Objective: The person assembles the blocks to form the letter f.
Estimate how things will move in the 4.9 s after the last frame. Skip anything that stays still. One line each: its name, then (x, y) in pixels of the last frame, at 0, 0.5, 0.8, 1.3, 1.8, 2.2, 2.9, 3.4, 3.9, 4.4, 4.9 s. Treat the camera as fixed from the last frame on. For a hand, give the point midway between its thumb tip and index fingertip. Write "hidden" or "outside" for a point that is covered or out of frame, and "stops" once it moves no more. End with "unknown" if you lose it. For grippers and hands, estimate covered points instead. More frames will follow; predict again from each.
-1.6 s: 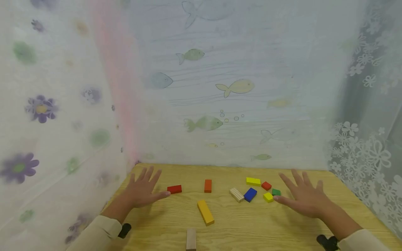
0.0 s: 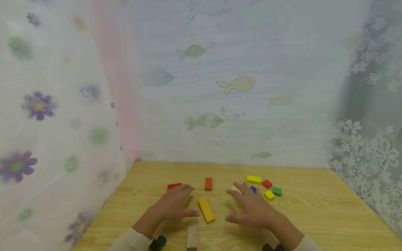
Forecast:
long yellow-orange block: (206, 210) (206, 210) (206, 210) (205, 210) (206, 210) (210, 209) (221, 208) stops
plain wooden block: (192, 237) (192, 237) (192, 237) (192, 237) (192, 237) (195, 236) (207, 235) (215, 235) (219, 235) stops
left hand: (196, 201) (193, 215) (188, 230) (187, 240) (188, 240) (191, 239) (203, 239) (211, 237) (215, 238) stops
right hand: (224, 203) (210, 208) (207, 208) (204, 208) (205, 210) (210, 210) (221, 209) stops

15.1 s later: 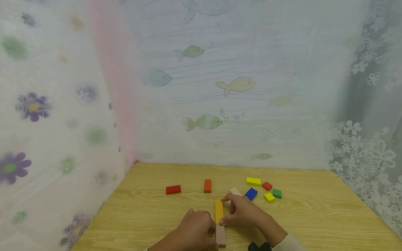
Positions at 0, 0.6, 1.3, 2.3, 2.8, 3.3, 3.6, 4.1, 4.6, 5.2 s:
red-orange block: (207, 186) (207, 186) (207, 186) (207, 186) (207, 186) (207, 186) (207, 186) (208, 185) (210, 185) (215, 187)
left hand: (216, 242) (213, 243) (209, 221) (204, 190) (204, 185) (205, 184) (206, 185) (207, 186) (208, 186) (213, 188)

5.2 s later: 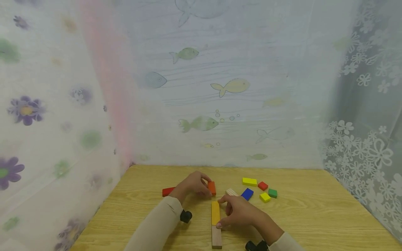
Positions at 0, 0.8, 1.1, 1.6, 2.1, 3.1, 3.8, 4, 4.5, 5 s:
red-orange block: (212, 188) (214, 192) (214, 192) (215, 193) stops

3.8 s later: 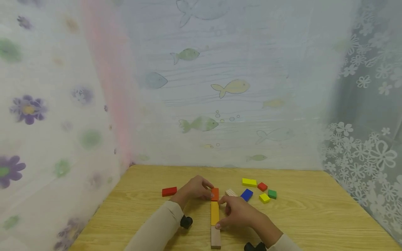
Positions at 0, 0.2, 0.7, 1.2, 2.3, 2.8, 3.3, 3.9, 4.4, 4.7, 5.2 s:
right hand: (215, 214) (215, 215) (215, 215) (215, 215) (213, 215) (213, 215) (212, 214) (213, 214) (212, 212) (215, 198) (226, 188)

